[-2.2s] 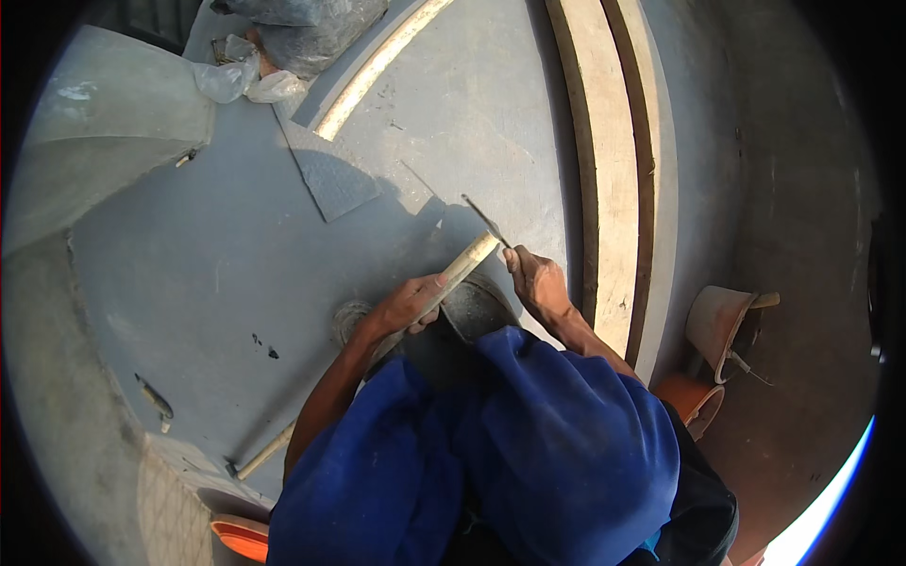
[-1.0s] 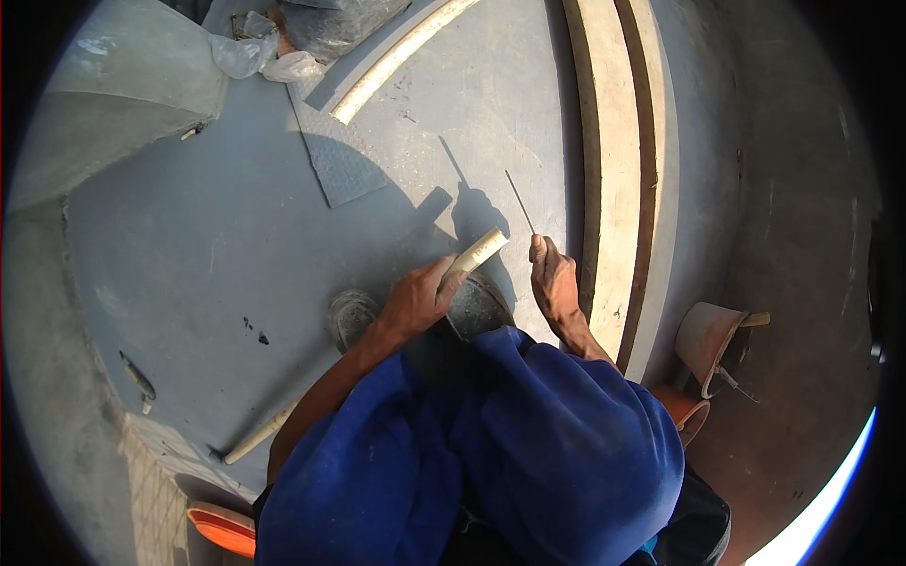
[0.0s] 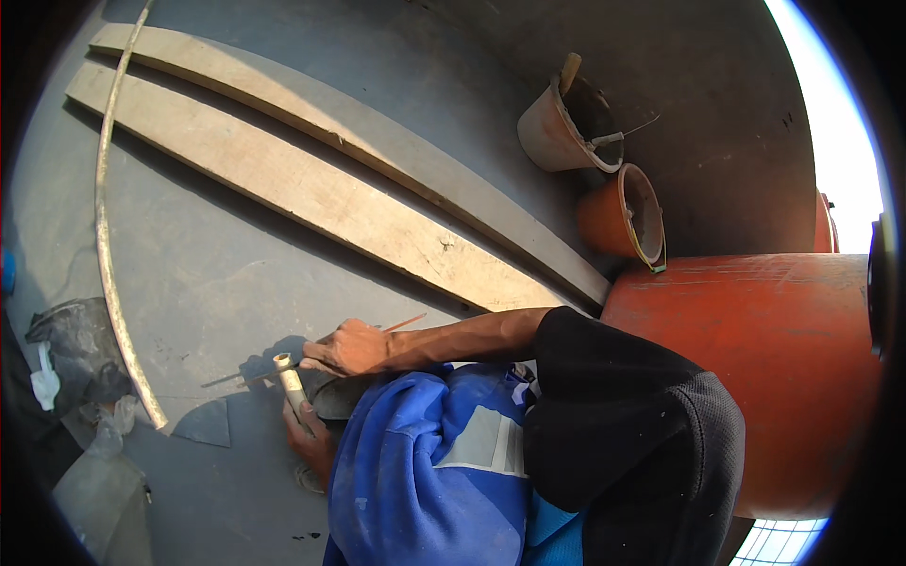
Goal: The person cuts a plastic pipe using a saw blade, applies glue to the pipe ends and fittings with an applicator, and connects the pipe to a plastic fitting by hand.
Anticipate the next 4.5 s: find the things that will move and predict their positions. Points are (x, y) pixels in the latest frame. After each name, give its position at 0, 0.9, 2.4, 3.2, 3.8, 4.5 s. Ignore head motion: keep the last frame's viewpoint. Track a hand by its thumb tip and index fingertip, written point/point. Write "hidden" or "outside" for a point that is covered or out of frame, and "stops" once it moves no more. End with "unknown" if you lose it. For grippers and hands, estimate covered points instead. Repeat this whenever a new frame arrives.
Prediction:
cream plastic pipe with elbow fitting: (297, 400) (310, 393) (393, 550) (332, 484) (318, 514) (311, 476)
hacksaw blade: (294, 368) (294, 329) hidden (328, 390) (316, 351) (307, 320)
left hand: (301, 406)/(289, 401) (308, 394)/(307, 388) (358, 399)/(346, 389) (319, 409)/(320, 412) (296, 432)/(304, 443) (273, 389)/(309, 387)
right hand: (311, 360)/(321, 351) (321, 337)/(311, 319) (316, 362)/(298, 342) (272, 366)/(255, 374) (222, 357)/(216, 391) (329, 330)/(326, 308)

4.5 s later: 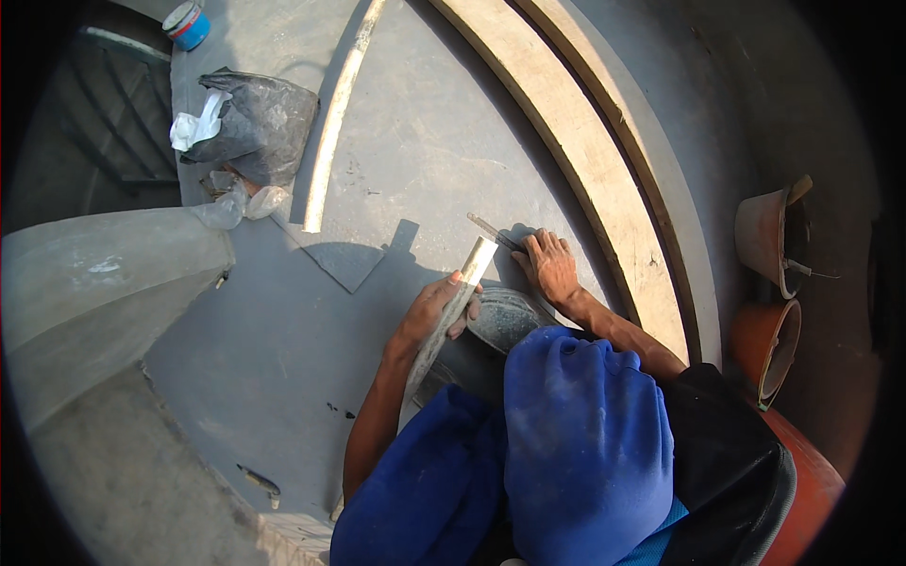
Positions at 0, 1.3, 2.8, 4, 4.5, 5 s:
cream plastic pipe with elbow fitting: (422, 364) (433, 349) stops
hacksaw blade: (504, 239) (487, 256) (509, 225) (490, 254) (503, 241) (502, 250)
left hand: (454, 270)/(480, 290) (467, 270)/(482, 288) (471, 268)/(485, 287) (483, 267)/(491, 286) stops
right hand: (515, 259)/(525, 241) (502, 270)/(515, 267) (517, 242)/(527, 243) (506, 267)/(514, 265) stops

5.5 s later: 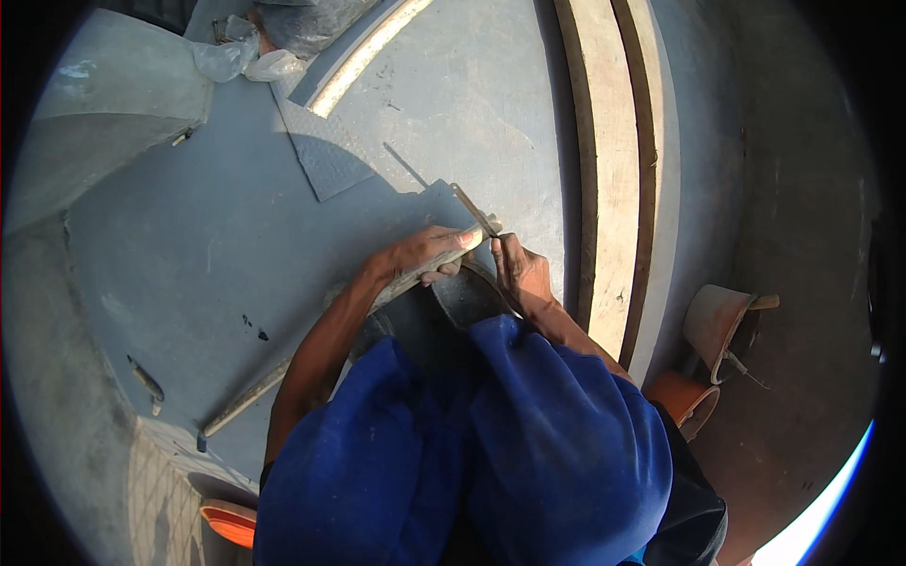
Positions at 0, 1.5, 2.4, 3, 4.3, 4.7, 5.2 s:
cream plastic pipe with elbow fitting: (385, 296) (363, 338) (373, 344) (380, 347) (466, 257) (468, 258) (378, 337)
hacksaw blade: (486, 225) (549, 228) (543, 231) (516, 259) (544, 219) (522, 224) (543, 217)
left hand: (470, 238)/(469, 262) (491, 273)/(472, 258) (490, 273)/(472, 259) (486, 274)/(468, 263) stops
right hand: (498, 242)/(507, 245) (543, 258)/(551, 264) (541, 259)/(551, 265) (532, 276)/(543, 278) (550, 245)/(555, 245) (542, 256)/(536, 237) (545, 246)/(548, 239)

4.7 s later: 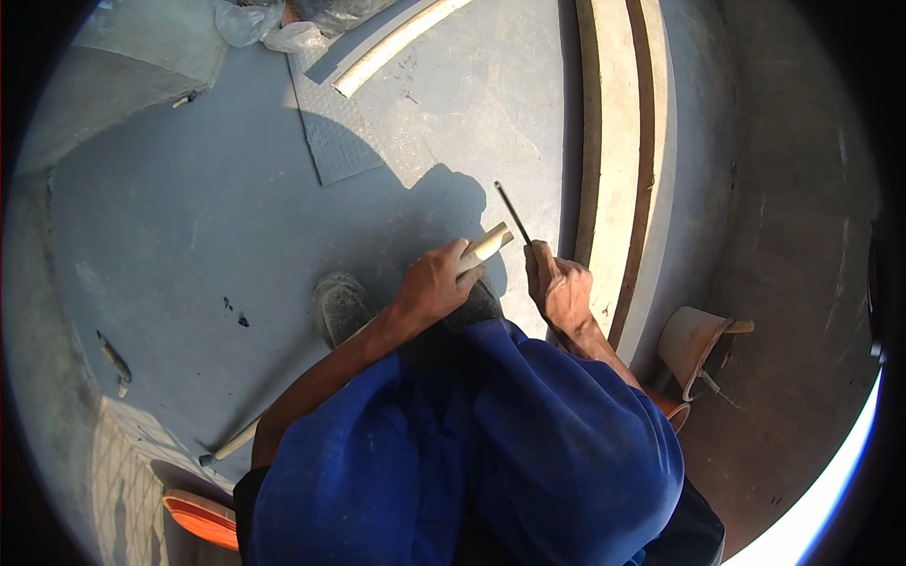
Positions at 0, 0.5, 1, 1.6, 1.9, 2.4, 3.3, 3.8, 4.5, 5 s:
cream plastic pipe with elbow fitting: (467, 259) (369, 331) (371, 333) (371, 332) (371, 329) (361, 325) (450, 241) (445, 242) (381, 296) (374, 300)
hacksaw blade: (522, 231) (544, 226) (556, 224) (498, 252) (552, 218) (546, 220) (536, 213) (538, 207) (532, 203) (529, 209)
left hand: (482, 270)/(465, 254) (481, 270)/(469, 257) (481, 272)/(466, 254) (476, 272)/(462, 253) (475, 269)/(462, 251) (474, 258)/(463, 241) (463, 238)/(456, 243) (460, 234)/(457, 248) (453, 225)/(458, 250) (451, 221)/(456, 240)
right hand: (538, 263)/(535, 245) (543, 254)/(546, 248) (554, 255)/(559, 244) (512, 278)/(519, 277) (541, 253)/(548, 247) (548, 246)/(549, 241) (539, 234)/(543, 234) (538, 233)/(541, 224) (528, 232)/(531, 225) (527, 228)/(531, 228)

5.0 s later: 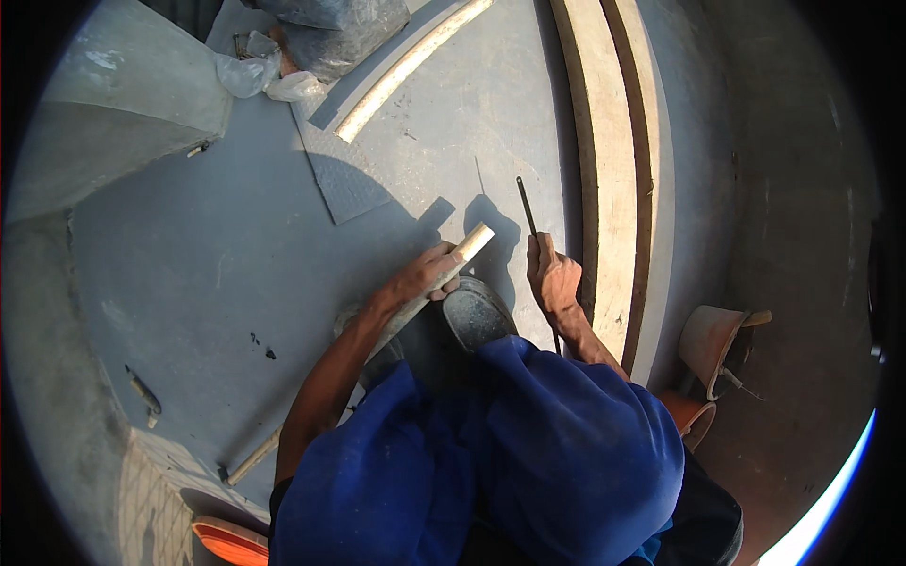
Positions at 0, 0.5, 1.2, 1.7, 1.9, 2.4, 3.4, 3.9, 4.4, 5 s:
hacksaw blade: (532, 226) (525, 230) (538, 220) (531, 226) (494, 244) (492, 260) (494, 262) (499, 253) (505, 239) (516, 236)
left hand: (458, 247)/(465, 264) (472, 270)/(460, 270) (467, 268)/(461, 274) (459, 259)/(460, 270) (459, 263)/(456, 279) (466, 276)/(460, 275) (462, 263)/(462, 283) (452, 251)/(460, 282) (452, 247)/(460, 278) (454, 243)/(464, 273)
right hand: (532, 244)/(536, 244) (525, 249)/(531, 248) (537, 239)/(541, 240) (527, 251)/(530, 247) (504, 265)/(510, 263) (496, 283)/(502, 285) (508, 281)/(510, 275) (509, 274)/(511, 266) (514, 265)/(515, 256) (522, 257)/(525, 251)

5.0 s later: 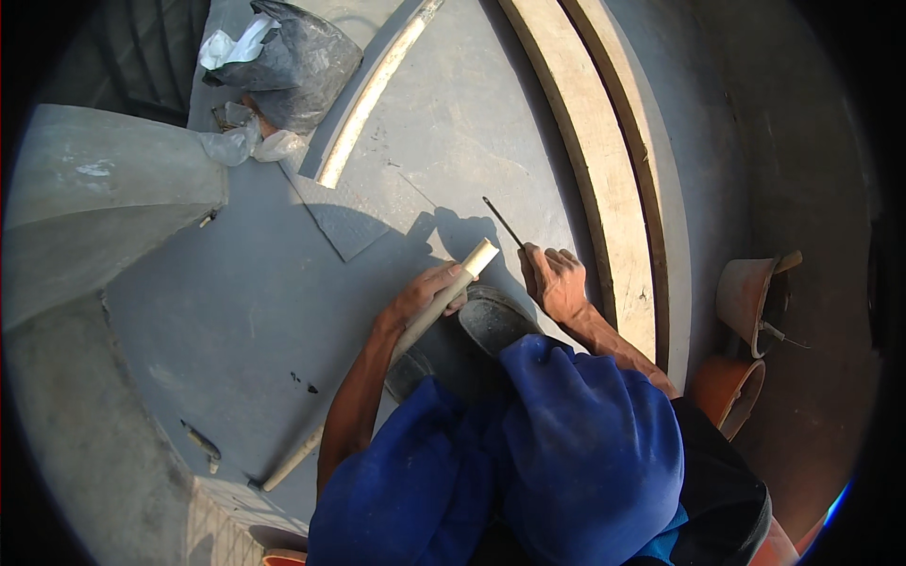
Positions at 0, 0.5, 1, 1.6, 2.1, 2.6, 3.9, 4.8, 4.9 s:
cream plastic pipe with elbow fitting: (405, 342) (402, 343) (403, 345) (411, 348) (408, 344) (399, 343) (464, 283) stops
hacksaw blade: (515, 238) (525, 225) (535, 215) (523, 234) (521, 239) (525, 229) (522, 245) (506, 258) (523, 245)
left hand: (454, 259)/(473, 284) (451, 259)/(469, 284) (459, 266)/(470, 280) (470, 273)/(469, 287) (465, 268)/(472, 287) (454, 263)/(469, 291) (472, 283)/(461, 286) stops
right hand: (525, 257)/(527, 251) (531, 250)/(532, 240) (538, 236)/(542, 229) (531, 261)/(535, 255) (529, 263)/(533, 258) (530, 254)/(533, 246) (536, 270)/(536, 264) (521, 276)/(522, 272) (530, 264)/(533, 261)

